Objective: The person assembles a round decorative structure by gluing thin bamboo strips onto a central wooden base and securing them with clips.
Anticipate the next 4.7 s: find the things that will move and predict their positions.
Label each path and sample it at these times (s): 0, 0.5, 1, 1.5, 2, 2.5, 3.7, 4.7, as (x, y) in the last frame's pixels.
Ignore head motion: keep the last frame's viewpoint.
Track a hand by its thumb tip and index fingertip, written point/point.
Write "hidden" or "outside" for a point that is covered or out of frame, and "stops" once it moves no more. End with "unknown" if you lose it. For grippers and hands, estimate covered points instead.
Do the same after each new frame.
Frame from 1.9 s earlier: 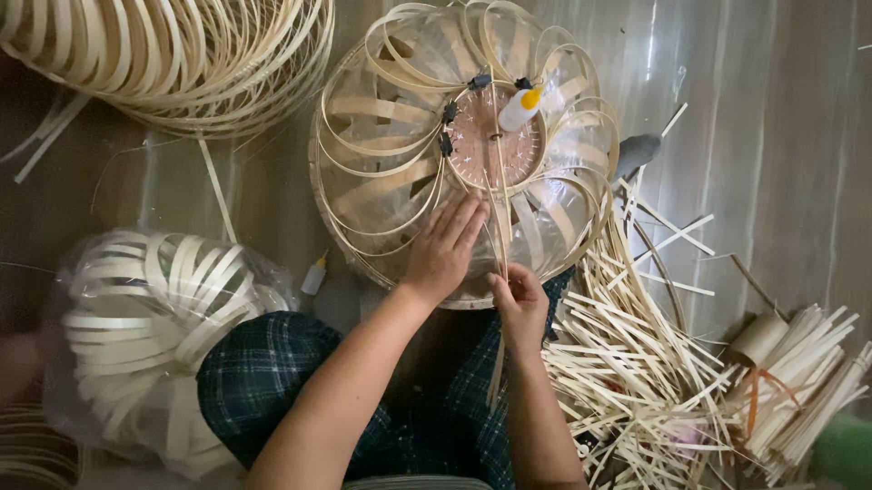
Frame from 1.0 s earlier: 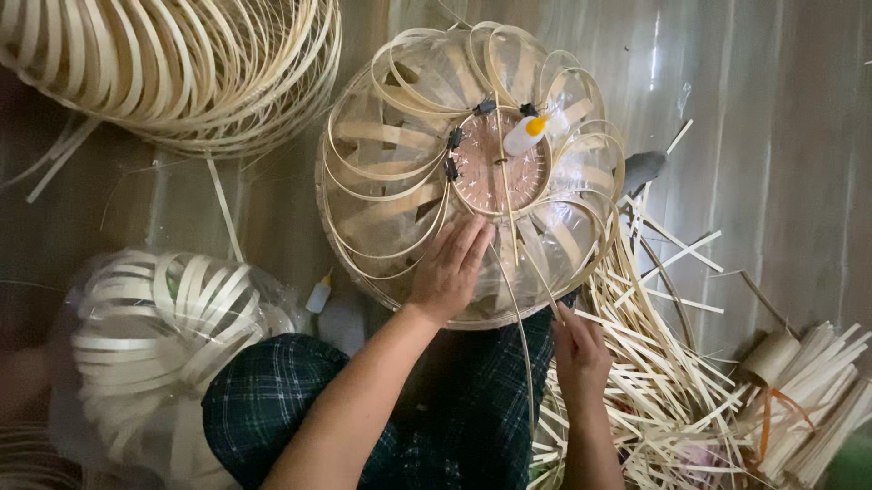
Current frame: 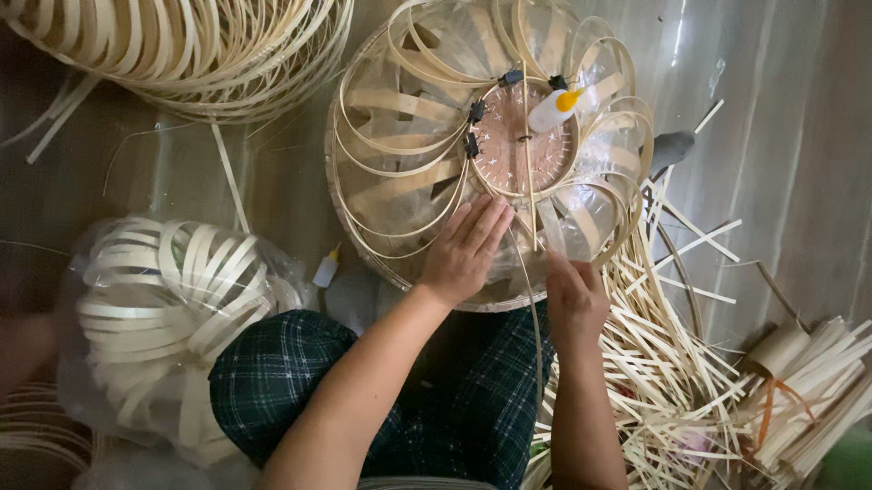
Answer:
white glue bottle with yellow cap: (553, 110) (553, 110) (553, 110) (553, 236) (520, 249) (516, 247) (585, 239) (532, 121)
long thin bamboo strip: (533, 302) (537, 307) (545, 315) (546, 317) hidden hidden (550, 316) (551, 309)
left hand: (491, 239)/(508, 206) (494, 240)/(511, 208) (501, 245)/(520, 213) (511, 253)/(521, 218) (512, 257)/(514, 224) (512, 255)/(518, 221) (510, 248)/(526, 217) (508, 252)/(529, 219)
right hand: (553, 272)/(552, 249) (550, 265)/(552, 250) (552, 149)/(605, 104) (549, 250)/(579, 223) (516, 254)/(546, 232) (512, 249)/(542, 228) (581, 247)/(598, 222) (584, 125)/(627, 86)

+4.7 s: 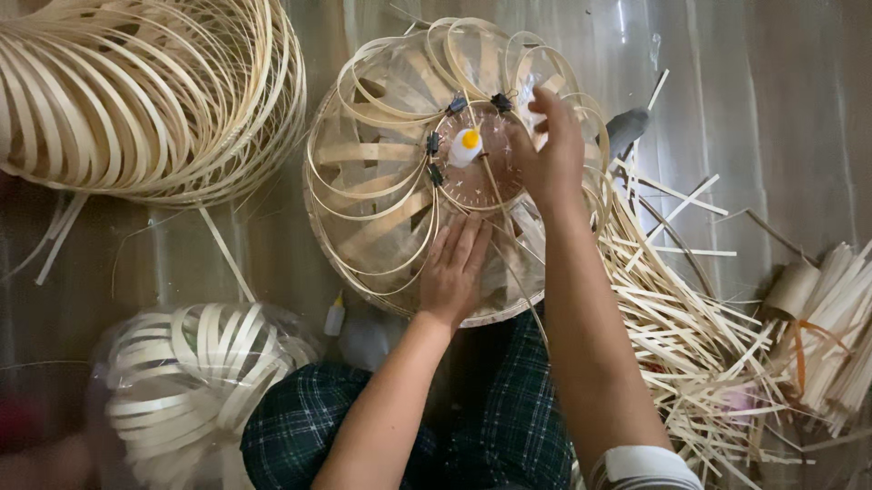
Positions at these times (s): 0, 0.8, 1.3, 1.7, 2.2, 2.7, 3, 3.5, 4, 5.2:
black binder clip: (500, 102) (499, 94) (510, 165) (465, 186) (465, 182) (473, 180) (454, 177) stops
long thin bamboo strip: (527, 299) (528, 303) (520, 291) (528, 288) (533, 293) (530, 288) (522, 285) (500, 304) (487, 314) (471, 250)
left hand: (476, 259)/(486, 224) (473, 256)/(484, 223) (475, 249)/(483, 214) (483, 249)/(487, 220) (492, 259)/(491, 215) (493, 262)/(493, 211) (496, 264)/(490, 215) (473, 238)/(482, 223) (463, 220)/(467, 199) (335, 261)/(328, 253)
right hand: (509, 132)/(534, 90) (507, 103)/(514, 89) (517, 166)/(522, 156) (458, 192)/(462, 185) (449, 189)/(463, 183) (451, 186)/(464, 175) (491, 221)/(497, 193) (482, 379)/(488, 334) (468, 403)/(464, 380) (378, 292)/(369, 282)

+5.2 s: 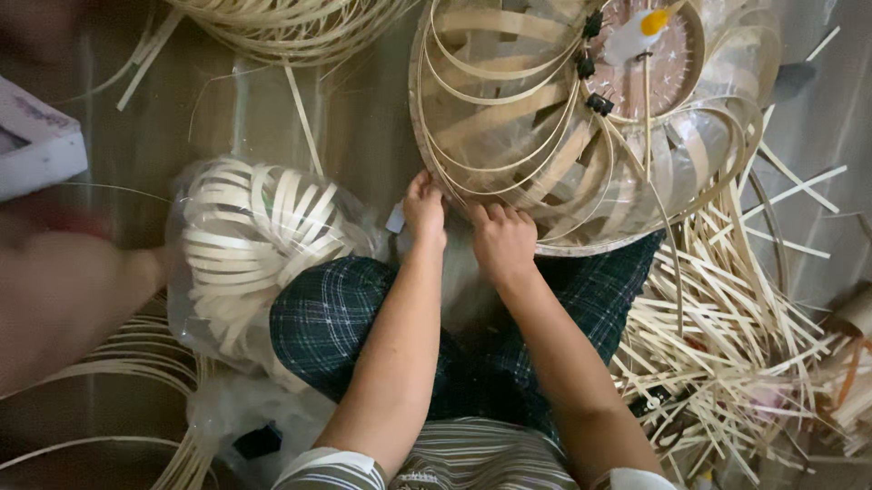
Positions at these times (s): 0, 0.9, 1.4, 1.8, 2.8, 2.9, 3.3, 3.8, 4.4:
long thin bamboo strip: (661, 211) (661, 211) (661, 211) (661, 211) (657, 232) (662, 235) (674, 230) stops
long thin bamboo strip: (593, 204) (583, 204) (584, 201) (577, 206) (586, 214) (589, 217) (593, 217) (568, 210) (637, 219)
left hand: (437, 180)/(431, 169) (440, 191)/(437, 178) (446, 194)/(443, 181) (454, 201)/(443, 191) (486, 236)/(473, 211) (482, 235)/(472, 208) (479, 228)/(468, 206) (481, 230)/(467, 206) (599, 373)/(604, 348)
right hand: (482, 223)/(476, 210) (475, 222)/(472, 207) (482, 220)/(480, 197) (641, 257)/(682, 242) (558, 261)/(572, 261) (561, 260)/(573, 261) (560, 256)/(572, 257) (595, 284)/(601, 279) (580, 361)/(582, 362)

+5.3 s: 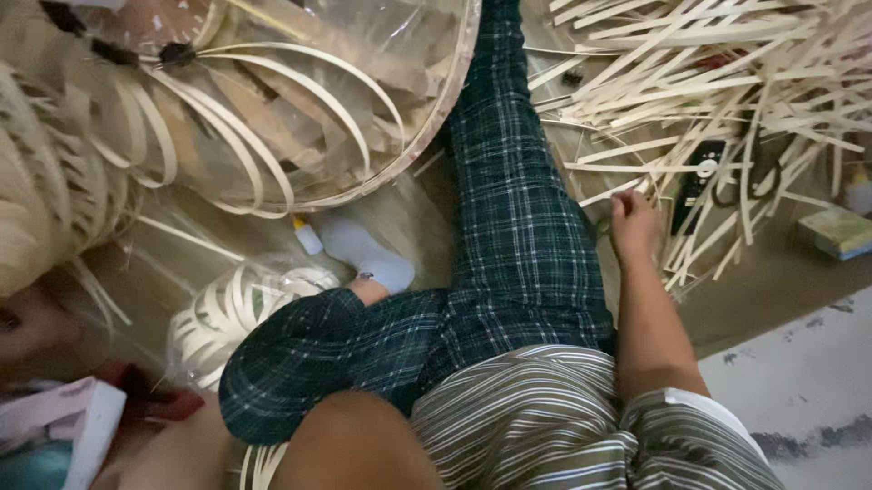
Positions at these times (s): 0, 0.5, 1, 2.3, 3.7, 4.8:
knife with wooden handle: hidden hidden hidden (373, 253) (254, 283) (235, 308)
left hand: (450, 246)/(461, 205) (458, 312)/(480, 275) (353, 417)/(373, 377) (249, 337)/(251, 313) (264, 259)/(265, 230) (245, 272)/(233, 241)
right hand: (615, 207)/(616, 202) (614, 221)/(616, 214) (589, 181)/(581, 183) (348, 257)/(333, 240) (334, 232)/(322, 214) (374, 192)/(357, 181)

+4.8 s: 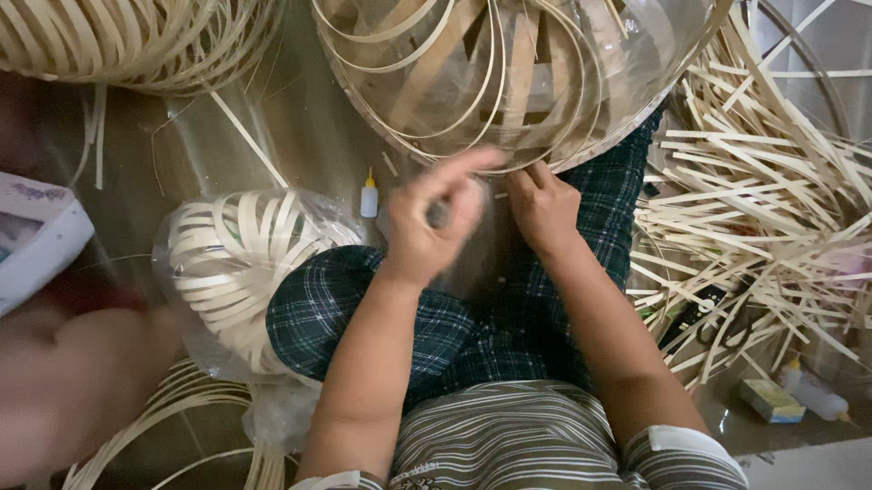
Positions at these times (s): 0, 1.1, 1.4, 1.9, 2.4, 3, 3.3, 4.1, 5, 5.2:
round bamboo frame with wooden center: (518, 48) (518, 48) (518, 48) (518, 48) (518, 48) (518, 48) (518, 48) outside stops
knife with wooden handle: (440, 212) (492, 228) (481, 225) (635, 200) (635, 247) (636, 252) hidden hidden hidden hidden
left hand: (475, 186)/(488, 156) (494, 253)/(505, 238) (450, 241)/(457, 222) (504, 205)/(492, 166) (458, 207)/(443, 159) (467, 189)/(458, 149) (505, 194)/(483, 133) (490, 174)/(429, 128) (457, 153)/(462, 110) (456, 152)/(466, 98)
right hand: (511, 186)/(509, 170) (511, 180)/(522, 173) (520, 192)/(529, 180) (628, 218)/(620, 212) (613, 255)/(619, 255) (617, 251)/(631, 251) (632, 153)/(638, 144) (573, 62)/(622, 17) (486, 64)/(502, 13) (493, 55)/outside

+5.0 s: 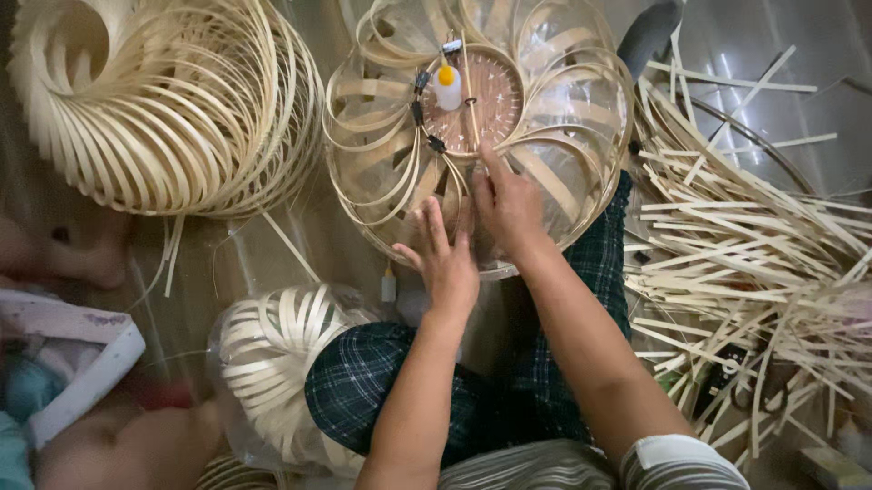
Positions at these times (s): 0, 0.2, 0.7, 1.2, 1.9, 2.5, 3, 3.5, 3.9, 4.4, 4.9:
short bamboo strip pieces: hidden hidden hidden hidden hidden (586, 252) (542, 266) (592, 257) (627, 251) (666, 245) (582, 330)
left hand: (463, 244)/(463, 210) (462, 243)/(465, 202) (474, 241)/(466, 201) (468, 245)/(458, 204) (464, 237)/(449, 203) (550, 272)/(553, 243) (523, 253)/(520, 248) (533, 266)/(533, 242) (534, 269)/(536, 246) (551, 269)/(551, 242) (564, 310)/(576, 299)
right hand: (477, 178)/(484, 143) (480, 172)/(483, 137) (536, 209)/(553, 178) (655, 290)/(666, 284) (674, 262)/(673, 261) (596, 274)/(587, 252) (559, 281)/(544, 289) (680, 293)/(683, 291) (658, 245)/(658, 246) (668, 252)/(663, 252) (602, 328)/(592, 321)

